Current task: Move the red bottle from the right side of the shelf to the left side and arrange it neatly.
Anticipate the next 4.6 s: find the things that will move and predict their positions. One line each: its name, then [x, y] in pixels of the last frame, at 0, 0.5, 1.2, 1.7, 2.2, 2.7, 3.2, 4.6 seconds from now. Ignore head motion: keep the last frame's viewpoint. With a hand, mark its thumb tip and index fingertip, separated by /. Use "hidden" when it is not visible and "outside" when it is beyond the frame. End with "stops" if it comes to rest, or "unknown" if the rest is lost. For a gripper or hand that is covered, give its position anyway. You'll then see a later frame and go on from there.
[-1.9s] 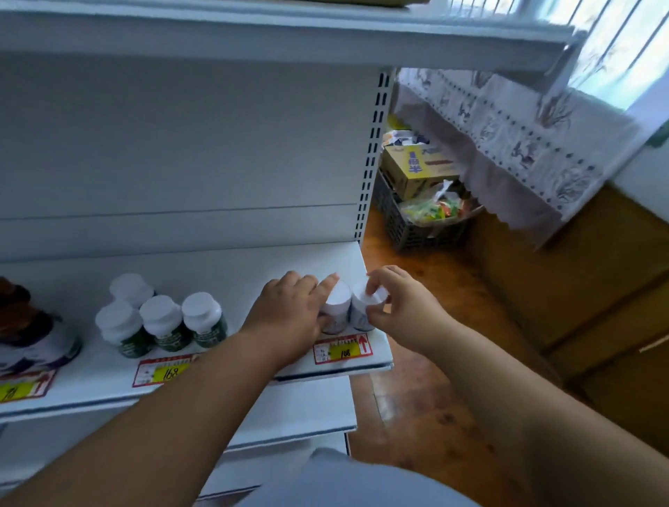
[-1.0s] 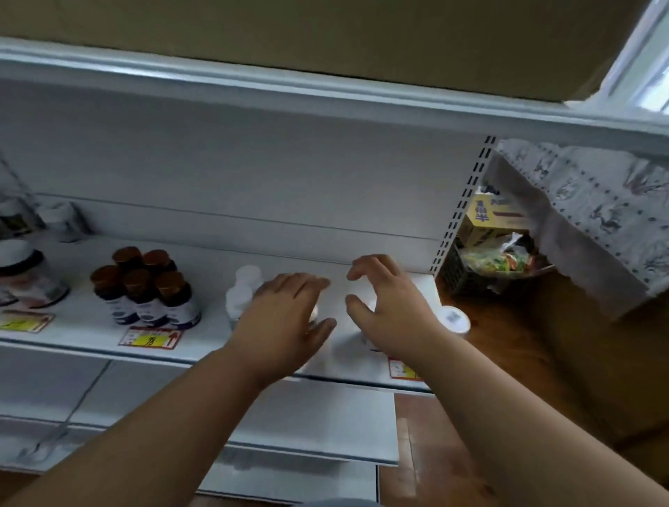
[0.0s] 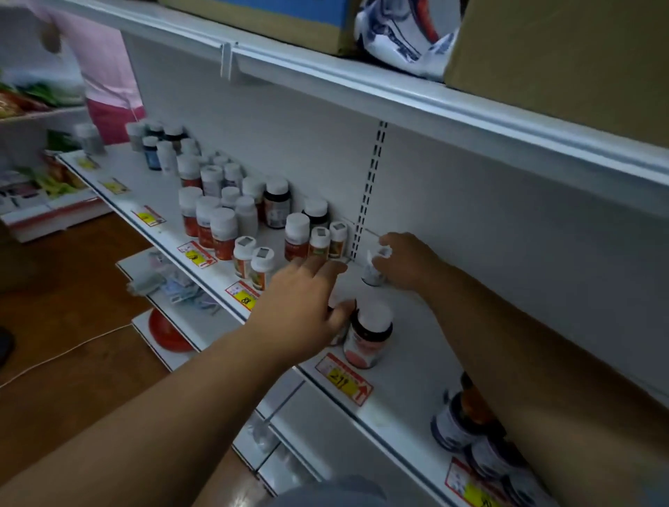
white cylindrical bottle with blue logo: [376, 267] [371, 267] [457, 386] hidden outside outside outside hidden
left hand: [352, 301]/[342, 265] [321, 262]/[323, 233] [451, 419]/[471, 381] unknown
right hand: [372, 256]/[380, 243] [367, 265]/[378, 254] [465, 346]/[482, 345] unknown

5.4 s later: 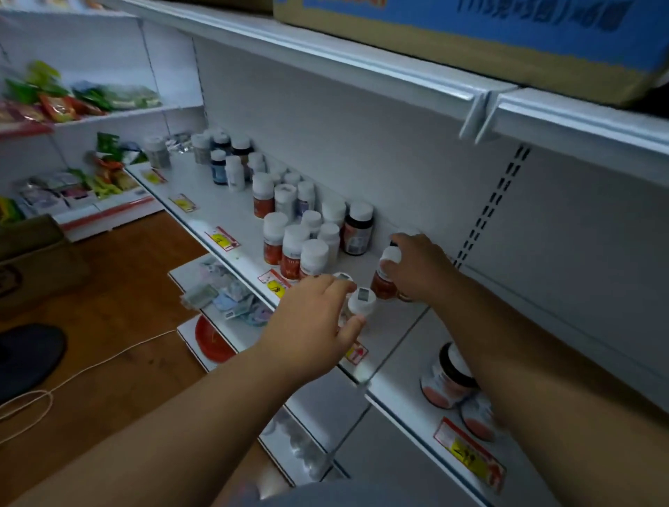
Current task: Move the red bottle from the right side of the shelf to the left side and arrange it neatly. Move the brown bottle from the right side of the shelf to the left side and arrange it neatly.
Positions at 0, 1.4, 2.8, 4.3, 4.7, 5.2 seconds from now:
red-label bottle with white cap: [388, 273] [275, 177] [287, 211] [296, 215] stops
small white bottle with brown label: [417, 275] [417, 275] [417, 275] [403, 279] [402, 278] [377, 325]
left hand: [364, 313]/[353, 285] [249, 240]/[271, 230] [244, 241]/[271, 227] [347, 247]/[363, 240] [362, 288]/[376, 275] [363, 312]/[380, 289]
right hand: [383, 260]/[394, 242] [286, 176]/[291, 165] [291, 217]/[291, 206] [400, 278]/[412, 259] [409, 268]/[419, 274] [373, 314]/[391, 302]

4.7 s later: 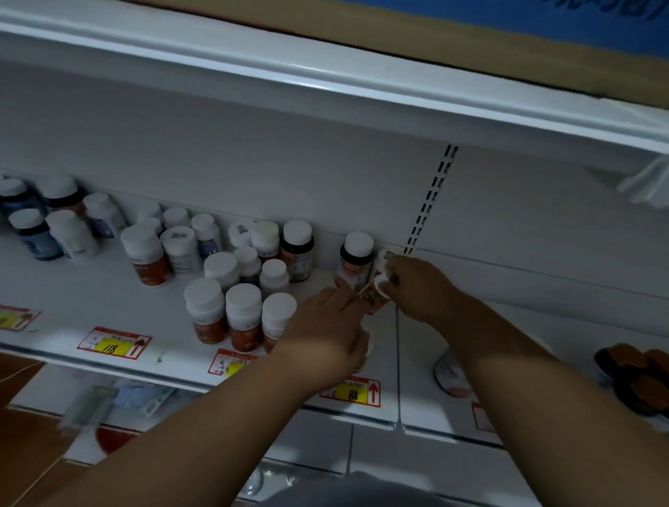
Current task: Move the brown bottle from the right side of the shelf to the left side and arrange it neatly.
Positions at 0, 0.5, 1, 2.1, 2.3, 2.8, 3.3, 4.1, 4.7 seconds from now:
small white bottle with brown label: [377, 291] [381, 354] [387, 350] stops
small white bottle with brown label: [384, 259] [384, 259] [382, 269] [330, 305] stops
dark bottle with pink label and white cap: [355, 259] [355, 259] [355, 259] [355, 259] [355, 259] [349, 264] [376, 263] [561, 343] [564, 382]
left hand: [363, 332]/[364, 306] [365, 350]/[366, 314] [363, 352]/[360, 317] [315, 383]/[324, 362] [315, 385]/[323, 364] [317, 349]/[326, 337] [341, 347]/[351, 337] [540, 392]/[529, 337] [520, 384]/[523, 335]
right hand: [383, 279]/[393, 280] [376, 347]/[380, 321] [390, 263]/[392, 251] [331, 310]/[333, 302] [331, 309]/[331, 302] [355, 258]/[355, 246] [388, 245]/[407, 228] [561, 329]/[556, 308] [556, 358]/[545, 318]

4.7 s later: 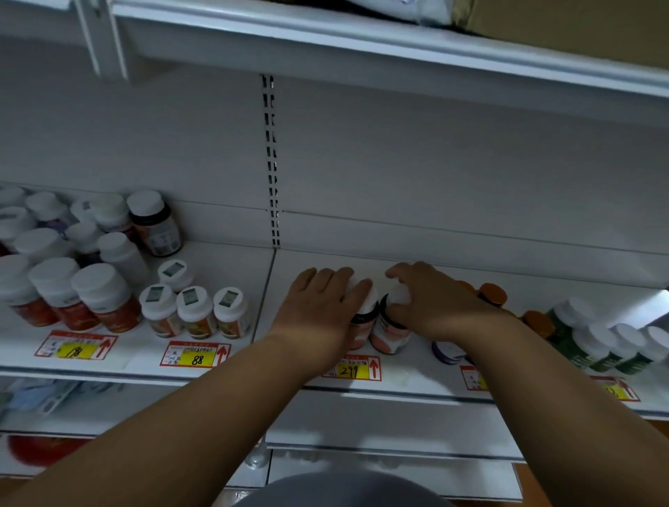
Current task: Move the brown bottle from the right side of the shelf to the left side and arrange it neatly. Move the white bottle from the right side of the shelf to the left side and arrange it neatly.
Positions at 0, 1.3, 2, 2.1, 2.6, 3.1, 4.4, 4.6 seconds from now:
dark bottle with pink label and white cap: [155, 223] [162, 216] [318, 249] [321, 252] [317, 267] [304, 273] stops
white bottle with purple-blue label: [123, 257] [123, 257] [123, 257] [123, 257] [123, 257] [123, 257] [21, 220] outside
left hand: [351, 328]/[356, 282] [99, 280]/[104, 254] [296, 318]/[308, 306] [301, 321]/[310, 313] [301, 324]/[311, 314] [218, 299]/[218, 276] outside outside
right hand: [383, 300]/[383, 265] [159, 199]/[167, 179] [323, 236]/[310, 213] [324, 246]/[312, 221] [313, 272]/[300, 246] [200, 229]/[198, 223] outside outside

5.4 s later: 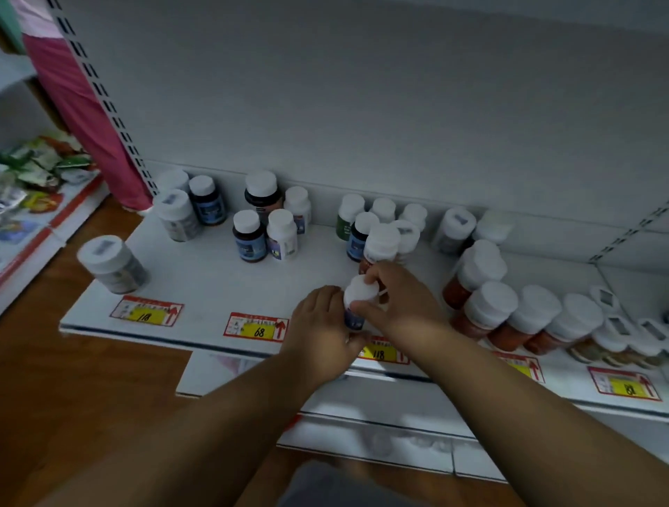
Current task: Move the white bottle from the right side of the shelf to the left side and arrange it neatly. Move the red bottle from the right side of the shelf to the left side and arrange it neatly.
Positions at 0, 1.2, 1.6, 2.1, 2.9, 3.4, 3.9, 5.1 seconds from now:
red-label bottle with white cap: [491, 230] [498, 238] [553, 211] [572, 245] [520, 274] stops
white bottle with purple-blue label: [483, 252] [483, 252] [483, 252] [483, 252] [484, 249] [520, 221] [420, 287] [387, 297]
left hand: [361, 332]/[343, 310] [503, 268]/[483, 237] [523, 270]/[504, 235] [552, 326]/[527, 251] [534, 329]/[504, 283] [534, 285]/[495, 232] [418, 317]/[396, 279] [434, 287]/[408, 247]
right hand: [351, 305]/[364, 285] [507, 235]/[505, 217] [583, 173]/[575, 169] [592, 217]/[593, 198] [498, 240]/[486, 229] [547, 194]/[544, 188] [415, 282]/[430, 264] [454, 232]/[460, 222]

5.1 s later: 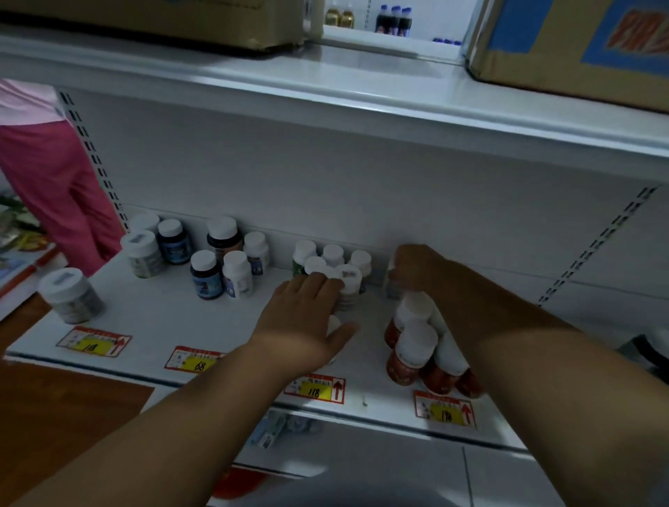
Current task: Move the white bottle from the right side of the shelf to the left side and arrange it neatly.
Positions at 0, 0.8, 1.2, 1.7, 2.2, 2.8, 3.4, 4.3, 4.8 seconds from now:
white cylindrical bottle with blue logo: [393, 278] [395, 288] [401, 345] [485, 488] [503, 480] outside outside outside outside
left hand: [356, 322]/[339, 286] [353, 308]/[378, 304] [393, 400]/[372, 348] outside/[433, 463] outside/[447, 459] outside outside outside outside
right hand: [393, 276]/[401, 268] [412, 257]/[399, 249] [382, 296]/[403, 298] [461, 435]/[445, 398] [483, 409]/[499, 419] outside outside outside outside

